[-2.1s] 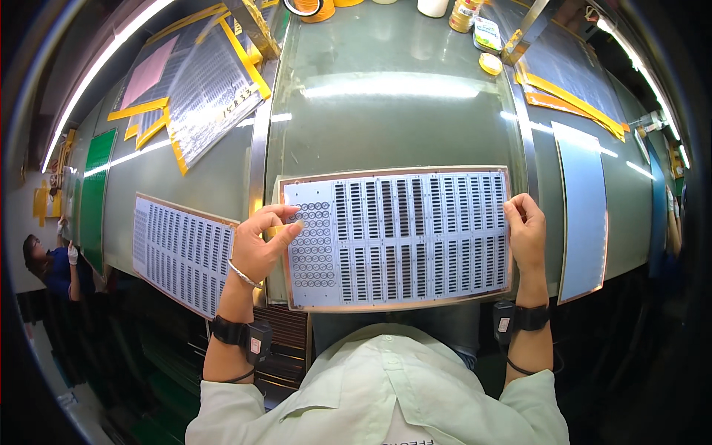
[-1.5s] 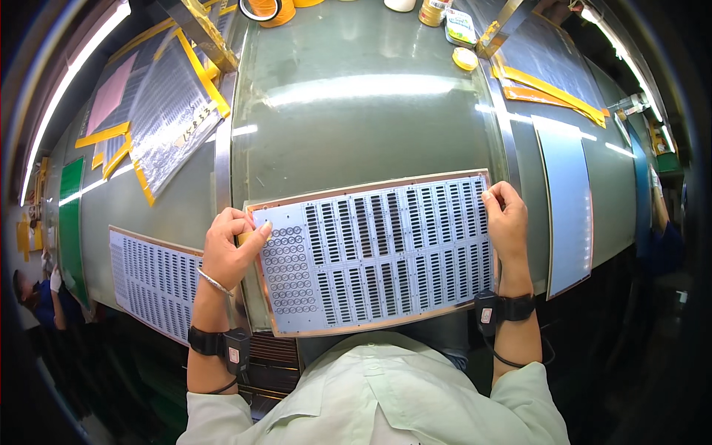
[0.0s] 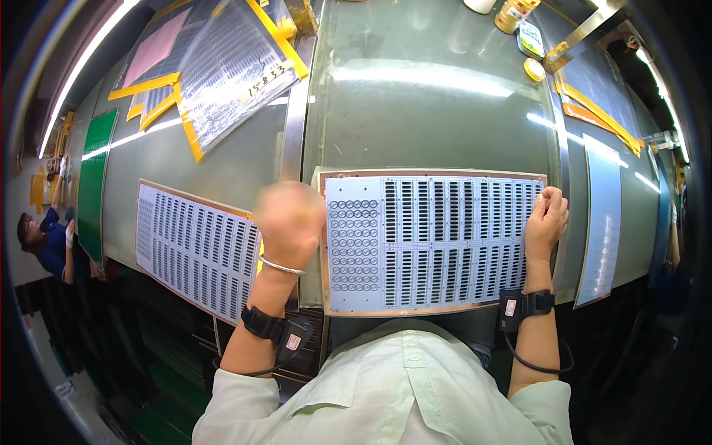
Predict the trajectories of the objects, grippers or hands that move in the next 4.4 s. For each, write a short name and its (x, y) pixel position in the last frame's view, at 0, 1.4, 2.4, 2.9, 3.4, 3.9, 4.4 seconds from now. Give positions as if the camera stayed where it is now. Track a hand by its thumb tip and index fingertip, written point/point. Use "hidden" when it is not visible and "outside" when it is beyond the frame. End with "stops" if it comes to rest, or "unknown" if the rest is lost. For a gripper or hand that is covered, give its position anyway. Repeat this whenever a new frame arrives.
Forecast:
small yellowish tape roll: hidden hidden (351, 211) (444, 323) (410, 311) (420, 324) (407, 329)
left hand: (319, 205)/(307, 212) (338, 201)/(323, 202) (362, 224)/(358, 216) (442, 336)/(439, 332) (412, 320)/(416, 315) (420, 333)/(425, 329) (417, 345)/(404, 337)
right hand: (541, 197)/(544, 194) (356, 193)/(361, 185) (512, 230)/(532, 200) (521, 268)/(533, 243) (498, 300)/(496, 288) (454, 308)/(444, 316) (456, 312)/(459, 316)

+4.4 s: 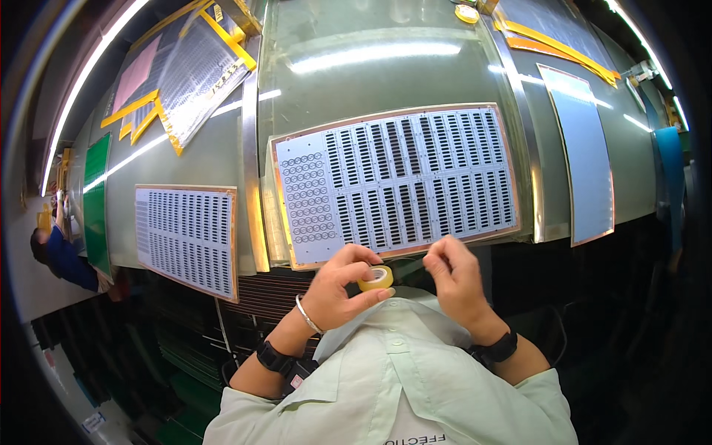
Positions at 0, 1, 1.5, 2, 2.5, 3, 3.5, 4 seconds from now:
small yellowish tape roll: (375, 278) (273, 254) (279, 255) (292, 254) (295, 254) (314, 234) (335, 213) (373, 235)
left hand: (387, 294)/(374, 288) (294, 246)/(279, 261) (295, 244)/(283, 258) (302, 242)/(291, 251) (309, 260)/(299, 261) (297, 262)/(298, 258) (345, 221)/(340, 219) (374, 249)/(383, 245)
right hand: (428, 257)/(432, 262) (510, 206)/(517, 208) (517, 205)/(521, 206) (396, 229)/(405, 223) (330, 228)/(333, 222) (325, 232)/(334, 222) (463, 223)/(471, 187) (480, 208)/(475, 194)

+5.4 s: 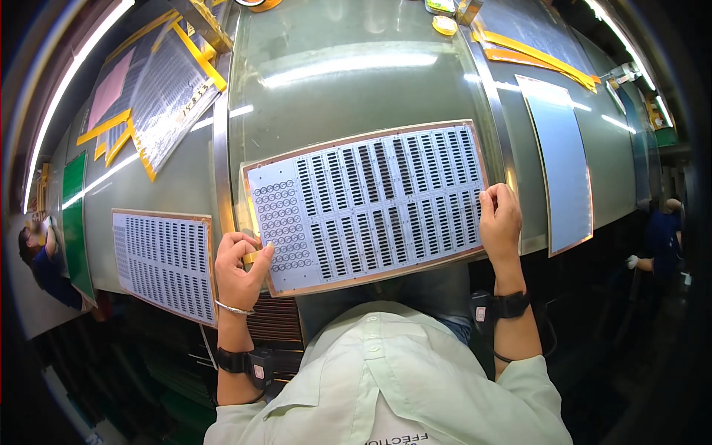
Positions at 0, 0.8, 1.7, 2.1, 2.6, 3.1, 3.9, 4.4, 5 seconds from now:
small yellowish tape roll: (250, 259) (252, 255) (267, 248) (270, 249) (271, 263) (306, 253) (308, 251) (243, 236) (244, 228)
left hand: (272, 250)/(258, 262) (266, 244)/(257, 258) (276, 238)/(267, 241) (281, 244)/(270, 247) (279, 274)/(277, 269) (304, 262)/(316, 261) (319, 255)/(308, 259) (265, 228)/(252, 243) (265, 221)/(253, 232)
right hand: (486, 193)/(491, 199) (485, 193)/(487, 192) (419, 205)/(428, 201) (304, 224)/(307, 223) (292, 225)/(302, 210) (367, 232)/(361, 230) (390, 211)/(392, 215) (484, 169)/(487, 174) (480, 174)/(484, 172)

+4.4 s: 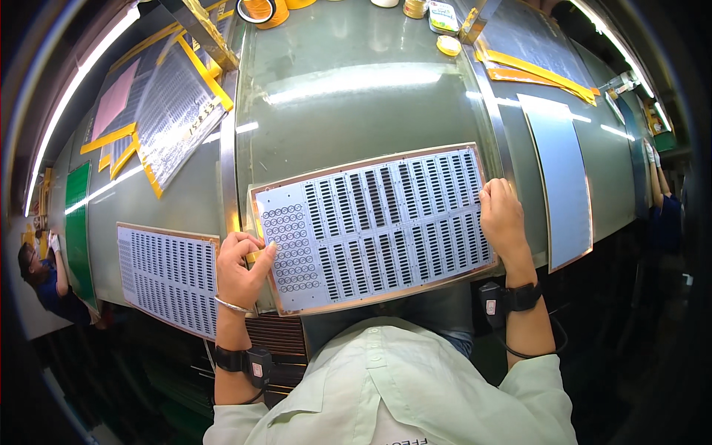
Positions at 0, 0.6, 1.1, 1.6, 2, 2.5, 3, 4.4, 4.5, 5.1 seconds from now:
small yellowish tape roll: (251, 256) (253, 249) (263, 253) (270, 249) (271, 252) (270, 233) (303, 219) (380, 232) (392, 240) (359, 231)
left hand: (273, 248)/(260, 263) (273, 241)/(261, 253) (274, 242)/(265, 246) (279, 238)/(268, 241) (285, 253)/(275, 254) (283, 247)/(279, 235) (312, 231)/(307, 222) (384, 248)/(379, 238) (394, 257)/(391, 247) (359, 241)/(356, 228)
right hand: (487, 190)/(490, 195) (482, 195)/(486, 193) (485, 194)/(487, 192) (343, 229)/(352, 218) (301, 226)/(305, 224) (295, 243)/(293, 218) (498, 215)/(509, 184) (430, 212)/(424, 184) (427, 213)/(423, 182) (451, 210)/(454, 177)

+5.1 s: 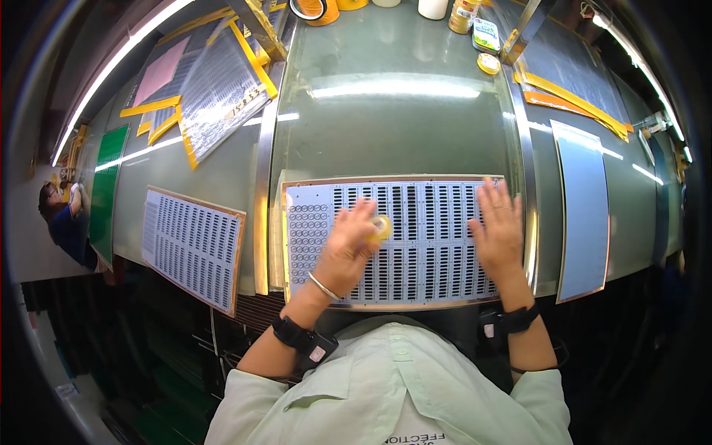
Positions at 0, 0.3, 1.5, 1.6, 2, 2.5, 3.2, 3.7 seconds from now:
blue patterned circuit panel with copper border: (397, 240) (397, 240) (397, 240) (397, 240) (397, 240) (397, 240) (393, 226) (402, 240)
small yellowish tape roll: (378, 229) (301, 197) (343, 217) (346, 222) (349, 233) (324, 247) (266, 297) (275, 303)
left hand: (376, 239)/(376, 226) (313, 206)/(305, 196) (353, 233)/(349, 223) (354, 233)/(350, 225) (354, 243)/(355, 240) (329, 262)/(325, 253) (294, 288)/(279, 292) (303, 296)/(290, 300)
right hand: (470, 225)/(477, 193) (491, 207)/(501, 179) (473, 219)/(480, 190) (465, 223)/(469, 194) (450, 224)/(452, 198) (434, 267)/(424, 253) (501, 287)/(492, 297) (498, 306)/(496, 320)

